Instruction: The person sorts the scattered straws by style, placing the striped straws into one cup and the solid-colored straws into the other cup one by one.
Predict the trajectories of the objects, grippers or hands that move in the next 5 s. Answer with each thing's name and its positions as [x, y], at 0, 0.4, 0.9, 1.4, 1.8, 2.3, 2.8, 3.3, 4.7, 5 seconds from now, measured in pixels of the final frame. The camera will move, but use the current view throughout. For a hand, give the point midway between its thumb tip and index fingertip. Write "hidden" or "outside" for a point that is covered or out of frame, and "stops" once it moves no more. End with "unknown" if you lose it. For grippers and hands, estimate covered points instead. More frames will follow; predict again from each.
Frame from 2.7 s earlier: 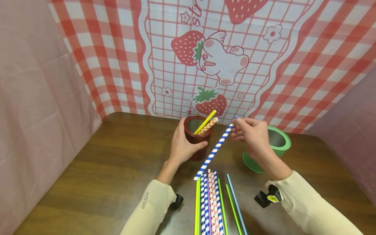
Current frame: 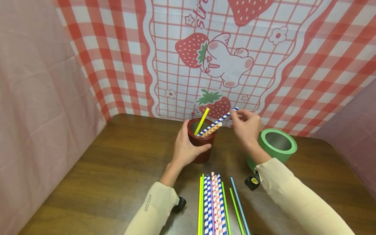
blue and white striped straw: [217, 122] [215, 124] [212, 125] [204, 123] stops
blue and white striped straw: [222, 206] [222, 206] [222, 206] [222, 206] [222, 206] [222, 206] [222, 206] [223, 203] [222, 193] [219, 181]
right hand: [235, 112] [229, 115] [225, 117] [226, 122] [227, 132] [227, 166] [224, 175] [223, 177] [230, 157] [234, 145]

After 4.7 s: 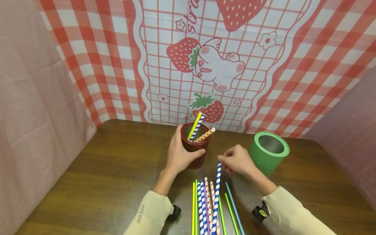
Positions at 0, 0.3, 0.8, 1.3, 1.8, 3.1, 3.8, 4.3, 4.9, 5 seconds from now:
blue and white striped straw: [217, 198] [213, 186] [214, 158] [219, 137] [222, 130] [210, 128] [203, 131] [201, 130] [206, 131] [206, 131]
right hand: [224, 161] [227, 149] [240, 132] [254, 119] [257, 116] [228, 111] [214, 117] [210, 121] [214, 131] [215, 134]

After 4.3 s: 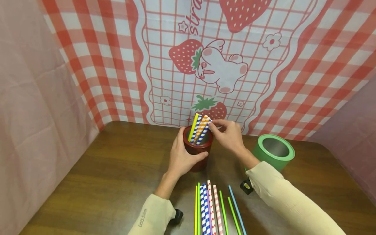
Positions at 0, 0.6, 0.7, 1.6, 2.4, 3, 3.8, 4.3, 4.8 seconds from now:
pink and white striped straw: [218, 210] [218, 210] [218, 210] [218, 210] [218, 210] [218, 213] [221, 214] [224, 211] [226, 204]
right hand: [213, 123] [217, 133] [218, 137] [218, 161] [219, 176] [219, 186] [219, 187] [223, 180] [226, 170]

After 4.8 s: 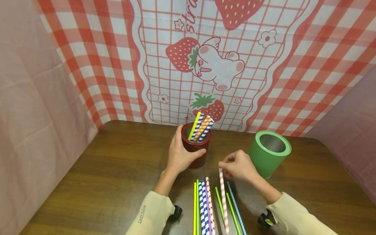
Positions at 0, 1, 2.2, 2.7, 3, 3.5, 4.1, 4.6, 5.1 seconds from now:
pink and white striped straw: [224, 200] [221, 162] [213, 117] [202, 116] [197, 118] [194, 118] [193, 122] stops
right hand: [224, 166] [236, 129] [239, 91] [222, 89] [214, 92] [207, 96] [203, 103] [201, 109] [206, 110]

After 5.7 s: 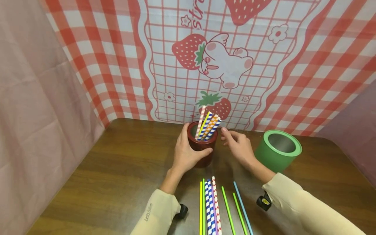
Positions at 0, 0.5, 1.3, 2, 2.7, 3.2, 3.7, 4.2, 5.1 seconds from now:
white straw with red dots: [216, 206] [216, 206] [216, 206] [218, 207] [222, 199] [222, 188] [218, 156] [215, 127] [205, 111]
right hand: [225, 132] [222, 153] [217, 176] [217, 178] [222, 162] [226, 145] [230, 116] [233, 91] [222, 80]

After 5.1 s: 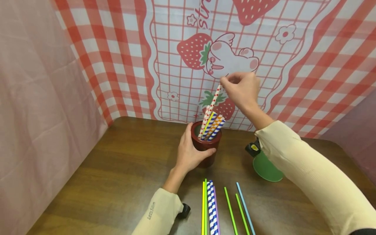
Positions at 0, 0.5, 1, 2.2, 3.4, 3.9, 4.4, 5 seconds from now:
white straw with red dots: [210, 111] [204, 114] [201, 117] [201, 121] stops
right hand: [227, 81] [217, 85] [210, 92] [208, 102] [212, 112] [227, 123] [224, 146] [215, 174]

